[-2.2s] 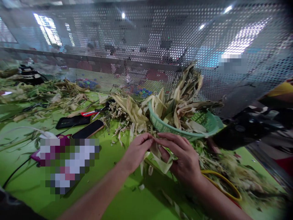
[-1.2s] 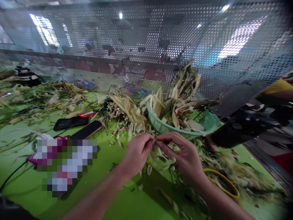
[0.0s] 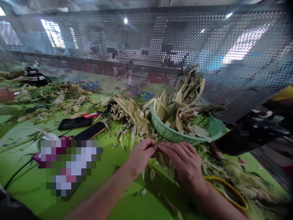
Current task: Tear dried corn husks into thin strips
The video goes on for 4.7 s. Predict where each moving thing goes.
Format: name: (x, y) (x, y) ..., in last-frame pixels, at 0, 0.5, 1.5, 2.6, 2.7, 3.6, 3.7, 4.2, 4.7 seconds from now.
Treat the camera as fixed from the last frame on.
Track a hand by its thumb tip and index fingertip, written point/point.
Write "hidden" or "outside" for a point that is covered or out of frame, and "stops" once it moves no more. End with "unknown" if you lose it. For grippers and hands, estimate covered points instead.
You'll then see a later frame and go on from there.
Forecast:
right hand: (168, 154)/(158, 146) (166, 150)/(158, 147) (165, 148)/(161, 147) (162, 147)/(160, 144) (162, 147)/(160, 145) (164, 147)/(161, 147) (164, 148)/(159, 147) (164, 145)/(161, 143) (162, 147)/(160, 146)

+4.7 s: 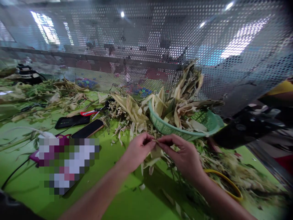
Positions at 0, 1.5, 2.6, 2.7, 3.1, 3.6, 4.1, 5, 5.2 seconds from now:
pale corn husk piece: (155, 152) (154, 148) (154, 142) (155, 144) (154, 145) (154, 140) (154, 143) (155, 139) (155, 140)
left hand: (158, 141)/(155, 143) (159, 140)/(155, 145) (157, 140)/(155, 142) (157, 139)/(155, 143) (157, 138)/(155, 142) (157, 139)/(155, 142) (157, 148)/(156, 145) (161, 142)/(156, 144) (161, 140)/(156, 144)

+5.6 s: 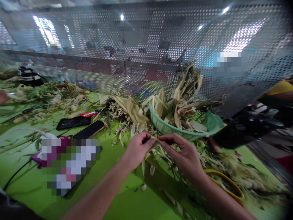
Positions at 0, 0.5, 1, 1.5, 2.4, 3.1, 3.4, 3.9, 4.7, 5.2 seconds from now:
left hand: (156, 139)/(155, 143) (160, 143)/(157, 145) (161, 142)/(155, 145) (161, 143)/(156, 145) (160, 140)/(157, 141) (161, 142)/(157, 144) (162, 142)/(159, 145) (165, 146)/(158, 146) (160, 140)/(158, 143) (163, 143)/(158, 146)
right hand: (161, 143)/(159, 139) (160, 144)/(158, 141) (161, 144)/(157, 143) (164, 145)/(157, 142) (162, 143)/(160, 143) (161, 143)/(161, 144) (162, 143)/(160, 142) (163, 145)/(159, 143) (163, 142)/(160, 138) (164, 146)/(159, 142)

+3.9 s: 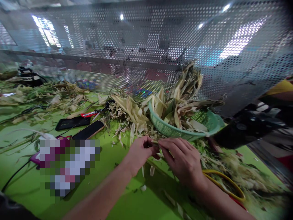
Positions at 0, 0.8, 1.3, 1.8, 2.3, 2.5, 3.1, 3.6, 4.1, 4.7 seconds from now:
left hand: (165, 146)/(157, 146) (160, 140)/(158, 143) (163, 143)/(158, 147) (159, 139)/(158, 142) (161, 142)/(157, 142) (163, 144)/(156, 145) (162, 143)/(155, 145) stops

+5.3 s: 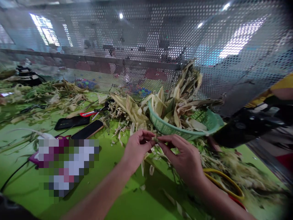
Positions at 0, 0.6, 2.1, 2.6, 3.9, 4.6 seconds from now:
pale corn husk piece: (155, 140) (155, 140) (158, 140) (156, 141) (161, 137) (156, 142)
stemmed bundle of husk strips: hidden hidden hidden hidden (150, 158) (155, 154)
left hand: (158, 140)/(155, 137) (159, 142)/(156, 136) (160, 144)/(158, 144) (157, 139)/(156, 143) (146, 155)/(148, 149) (164, 148)/(160, 141)
right hand: (161, 143)/(158, 140) (161, 143)/(158, 141) (161, 143)/(160, 136) (160, 142)/(157, 140) (162, 139)/(162, 138) (165, 140)/(164, 140)

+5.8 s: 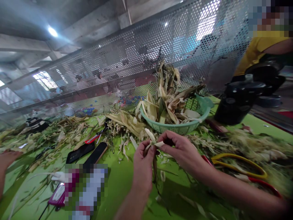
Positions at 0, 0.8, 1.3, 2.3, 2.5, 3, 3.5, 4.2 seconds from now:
pale corn husk piece: (156, 145) (153, 145) (152, 143) (154, 145) (154, 144) (151, 141) (153, 142) (150, 141)
stemmed bundle of husk strips: (154, 155) (152, 159) (149, 158) (152, 159) stops
right hand: (159, 144)/(161, 145) (158, 144)/(158, 145) (156, 143)/(157, 143) (160, 142)/(159, 144) (159, 142)/(159, 143) (157, 145)/(159, 147) (155, 145)/(154, 139) (157, 144)/(157, 145)

